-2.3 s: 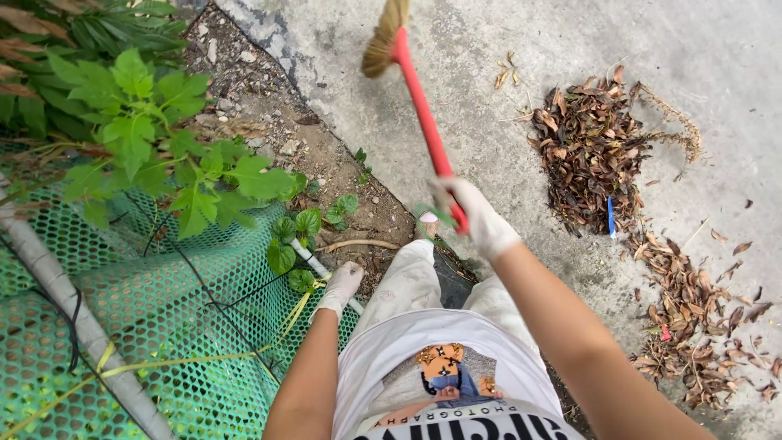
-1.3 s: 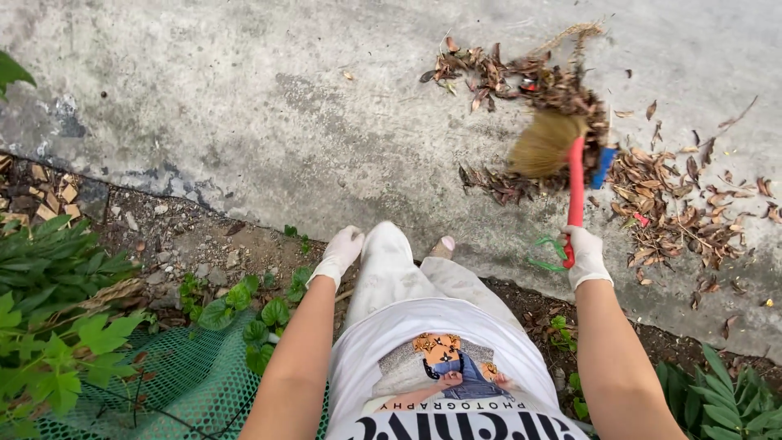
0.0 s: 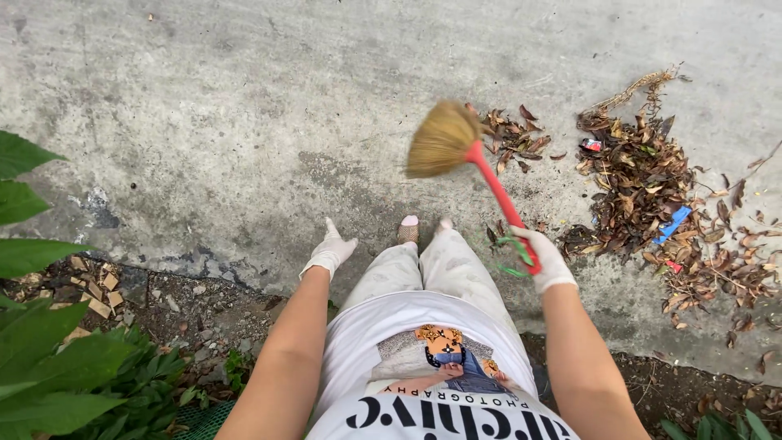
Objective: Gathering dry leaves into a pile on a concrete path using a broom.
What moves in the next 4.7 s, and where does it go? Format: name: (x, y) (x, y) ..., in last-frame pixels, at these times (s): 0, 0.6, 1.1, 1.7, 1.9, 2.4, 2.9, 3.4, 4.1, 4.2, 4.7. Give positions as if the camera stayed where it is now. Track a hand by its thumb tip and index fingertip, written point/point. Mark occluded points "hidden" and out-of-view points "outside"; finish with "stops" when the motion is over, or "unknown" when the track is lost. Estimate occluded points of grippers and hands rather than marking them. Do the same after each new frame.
straw broom with red handle: (486, 175) (631, 151) outside outside outside (515, 35) (640, 5) (735, 106) (738, 165) (662, 168) (542, 186)
pile of dry leaves: (638, 183) (644, 184) (638, 176) (638, 176) (638, 176) (638, 176) (638, 176) outside outside (761, 225) (761, 225)
left hand: (357, 242)/(326, 220) (364, 185)/(342, 170) (300, 147)/(277, 143) (250, 77)/(250, 86) (255, 81)/(255, 93) outside/(324, 2) outside outside (769, 5)/(760, 7) (760, 29)/(755, 33) (690, 133)/(690, 145)
right hand: (510, 226)/(514, 233) (598, 204)/(601, 204) (386, 51)/(395, 47) outside outside (509, 86)/(511, 101) (575, 60)/(570, 71) (697, 138)/(686, 151) (655, 137)/(634, 151) (595, 116)/(578, 130) (532, 138)/(531, 137)

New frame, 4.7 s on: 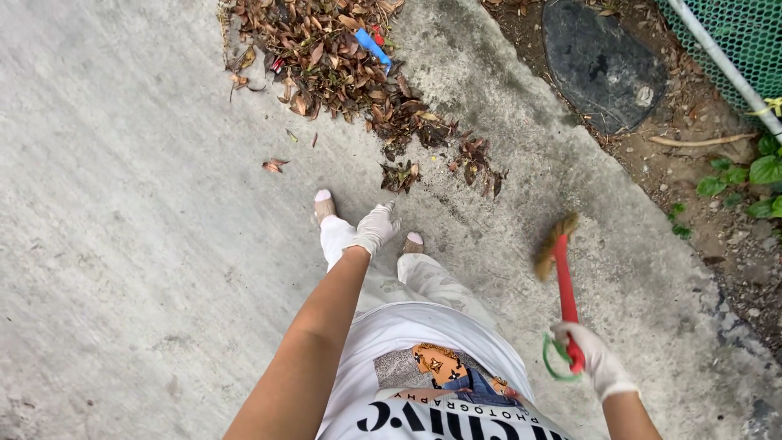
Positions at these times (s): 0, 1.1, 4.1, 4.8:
straw broom with red handle: (565, 281) (313, 54) outside outside
pile of dry leaves: (328, 55) outside outside outside
blue plastic scrap: (373, 48) outside outside outside
left hand: (395, 219)/(389, 201) (241, 157)/(238, 153) unknown
right hand: (554, 328)/(555, 330) (347, 187)/(360, 189) (559, 29)/(564, 23) outside

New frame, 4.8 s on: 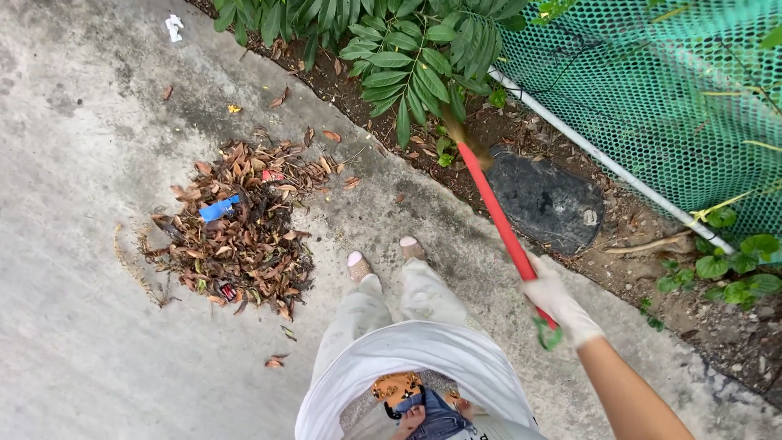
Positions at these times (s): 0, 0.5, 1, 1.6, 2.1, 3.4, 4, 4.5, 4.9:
straw broom with red handle: (497, 214) (518, 191) (448, 196) (440, 186) (495, 231) (423, 211) (265, 203) (364, 122) (260, 68)
pile of dry leaves: (241, 230) (241, 230) (241, 230) (241, 230) (241, 230) (241, 230) (169, 264) (236, 229) (236, 229)
blue plastic scrap: (219, 209) (219, 209) (219, 209) (219, 209) (219, 209) (219, 209) (154, 230) (220, 204) (220, 204)
right hand: (520, 290)/(518, 252) (574, 271)/(564, 231) (533, 260)/(520, 225) (513, 243)/(505, 235) (525, 271)/(537, 275) (503, 298)/(496, 288) (334, 243)/(339, 239) (392, 169)/(395, 170) (335, 102)/(338, 98)

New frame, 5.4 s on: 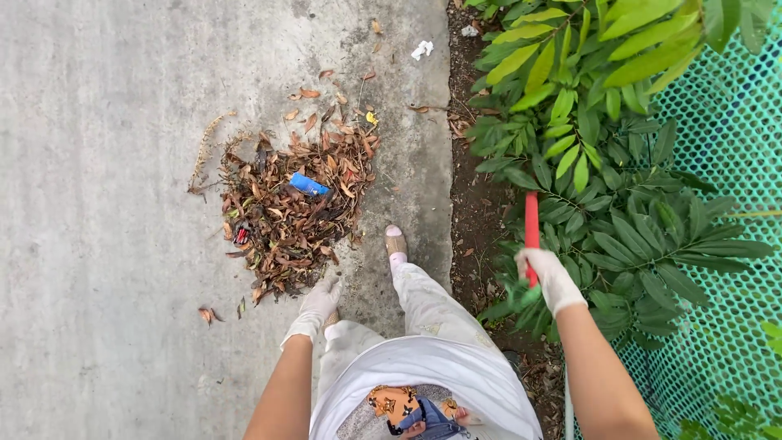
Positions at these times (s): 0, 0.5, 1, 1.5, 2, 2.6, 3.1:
straw broom with red handle: (532, 220) (497, 164) (471, 141) (495, 166) (461, 165) (439, 119) (421, 100)
left hand: (341, 284)/(338, 279) (309, 321)/(304, 322) (341, 301)/(336, 301) (329, 314)/(325, 315) (329, 288)/(324, 289) (333, 306)/(329, 307) (356, 327)/(352, 326)
right hand: (522, 261)/(522, 263) (532, 257)/(533, 247) (499, 202)/(501, 198) (490, 214)/(492, 207) (491, 264)/(493, 253) (487, 201)/(488, 195) (474, 145)/(471, 144)

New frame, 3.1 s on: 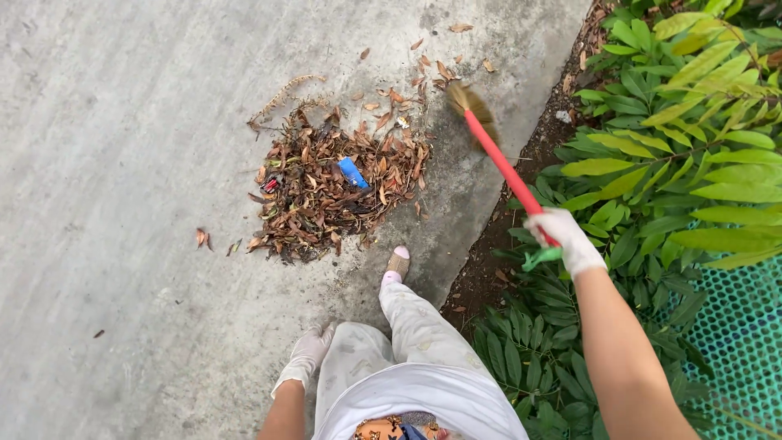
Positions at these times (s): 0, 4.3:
straw broom with red handle: (501, 163) (272, 191)
pile of dry leaves: (336, 186) (270, 113)
left hand: (331, 327)/(327, 323) (239, 386)/(238, 386)
right hand: (527, 227)/(525, 224) (315, 258)/(317, 263)

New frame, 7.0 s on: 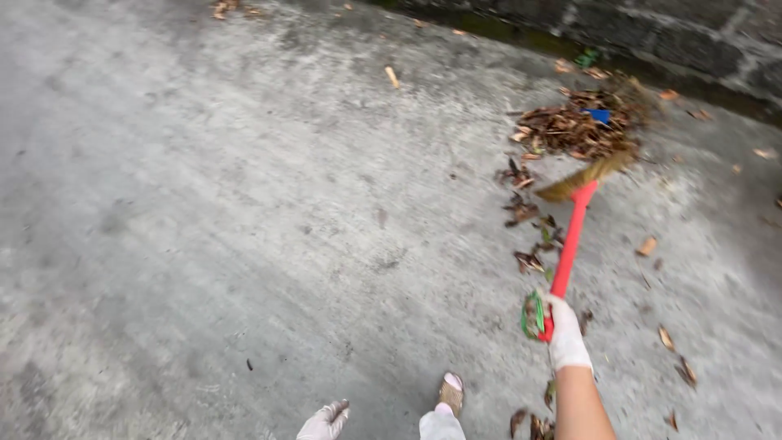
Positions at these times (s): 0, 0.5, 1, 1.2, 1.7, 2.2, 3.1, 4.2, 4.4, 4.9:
straw broom with red handle: (574, 232) (490, 364) outside outside outside outside outside (542, 339) outside outside
pile of dry leaves: (577, 126) (556, 112) stops
blue plastic scrap: (598, 116) (593, 98) (591, 91) stops
left hand: (348, 413)/(348, 401) (317, 390)/(329, 369) outside outside/(273, 438) outside outside (312, 390)/(318, 377) (382, 265)/(387, 264) (382, 270)/(384, 268) (369, 272)/(372, 269)

